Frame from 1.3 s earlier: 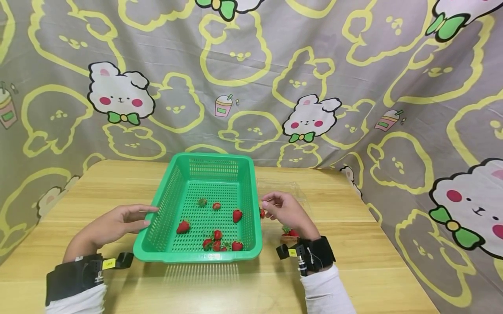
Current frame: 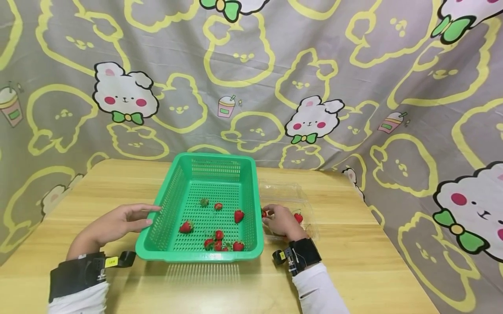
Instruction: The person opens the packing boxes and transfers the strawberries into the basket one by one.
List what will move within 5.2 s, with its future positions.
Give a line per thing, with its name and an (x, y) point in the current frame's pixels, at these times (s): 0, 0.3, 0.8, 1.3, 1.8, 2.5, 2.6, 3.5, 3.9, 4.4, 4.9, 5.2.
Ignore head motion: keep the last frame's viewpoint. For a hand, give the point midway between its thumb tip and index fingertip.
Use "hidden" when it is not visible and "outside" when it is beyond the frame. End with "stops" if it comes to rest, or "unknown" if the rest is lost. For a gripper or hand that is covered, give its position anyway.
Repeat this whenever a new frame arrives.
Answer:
small red strawberry: (266, 214) (266, 215) (267, 215) (268, 216) (267, 213) (268, 208) (268, 208) (265, 204) (261, 206) (235, 233) stops
right hand: (262, 216) (263, 219) (264, 219) (266, 216) (266, 214) (267, 208) (267, 207) (266, 204) (262, 204) (257, 205) (265, 204) (272, 205)

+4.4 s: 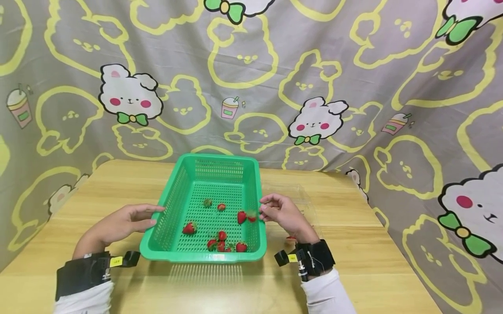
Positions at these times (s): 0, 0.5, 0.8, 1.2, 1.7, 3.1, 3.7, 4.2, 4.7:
red-orange strawberry: hidden hidden hidden hidden (289, 215) (281, 210) (276, 207) (274, 205) (272, 204)
right hand: (260, 206) (269, 205) (275, 206) (288, 210) (286, 219) (280, 207) (276, 205) (275, 202) (273, 201)

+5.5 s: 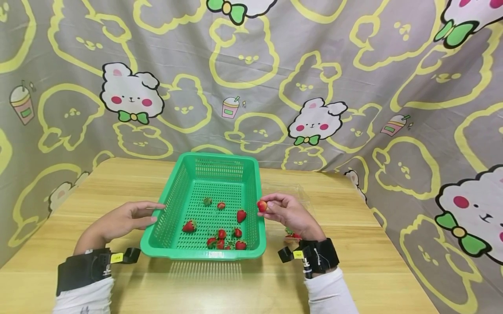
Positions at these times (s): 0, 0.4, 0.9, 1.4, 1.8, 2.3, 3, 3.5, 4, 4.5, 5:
red-orange strawberry: (263, 206) (256, 210) (229, 241) stops
large pointed strawberry: hidden hidden hidden hidden (290, 216) (285, 217) (284, 213) (282, 212) (280, 210) (277, 207) (274, 206)
right hand: (263, 205) (260, 206) (274, 203) (288, 216) (288, 218) (285, 216) (286, 210) (284, 208) (282, 206) (280, 204) (277, 203)

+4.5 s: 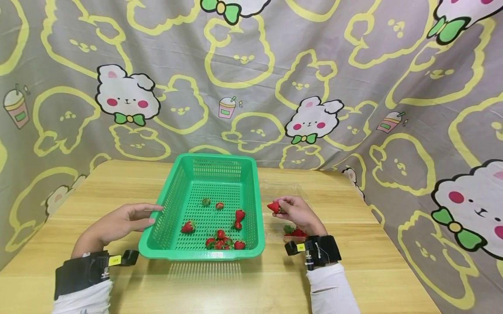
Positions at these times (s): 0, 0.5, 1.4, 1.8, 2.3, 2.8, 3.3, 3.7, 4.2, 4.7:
large pointed strawberry: (275, 207) (272, 206) (262, 207) (217, 200) stops
right hand: (278, 203) (275, 202) (264, 202) (261, 205) (275, 205) (290, 221) (287, 227) (287, 223) (285, 218) (283, 212)

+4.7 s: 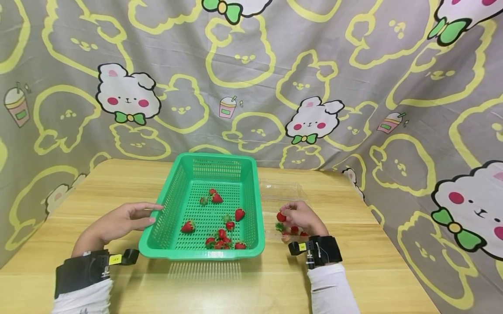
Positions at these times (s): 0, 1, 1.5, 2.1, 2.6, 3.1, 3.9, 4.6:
plump red strawberry: (281, 216) (278, 211) (275, 209) (271, 208) (265, 209) (201, 230) stops
small red-orange strawberry: (294, 230) (294, 230) (294, 230) (294, 230) (294, 230) (294, 230) (294, 230) (286, 216)
right hand: (282, 212) (279, 206) (277, 205) (273, 204) (266, 204) (261, 204) (289, 225) (286, 213)

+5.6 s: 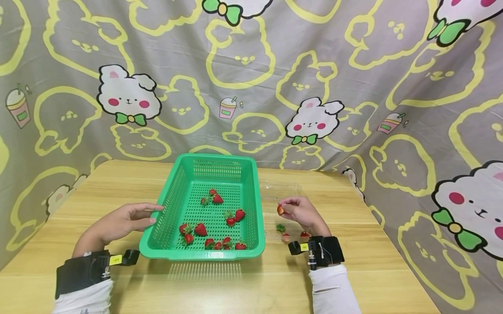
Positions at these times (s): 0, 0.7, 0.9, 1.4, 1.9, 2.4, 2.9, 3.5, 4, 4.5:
small red-orange strawberry: (281, 210) (275, 208) (273, 208) (265, 208) (262, 207) (232, 241) stops
strawberry with leafy stem: (284, 236) (284, 236) (284, 236) (284, 236) (284, 236) (284, 236) (284, 232) (281, 219) (278, 213) (276, 211)
right hand: (282, 207) (275, 205) (272, 205) (266, 205) (263, 205) (273, 210) (285, 239) (280, 217) (279, 210) (277, 208)

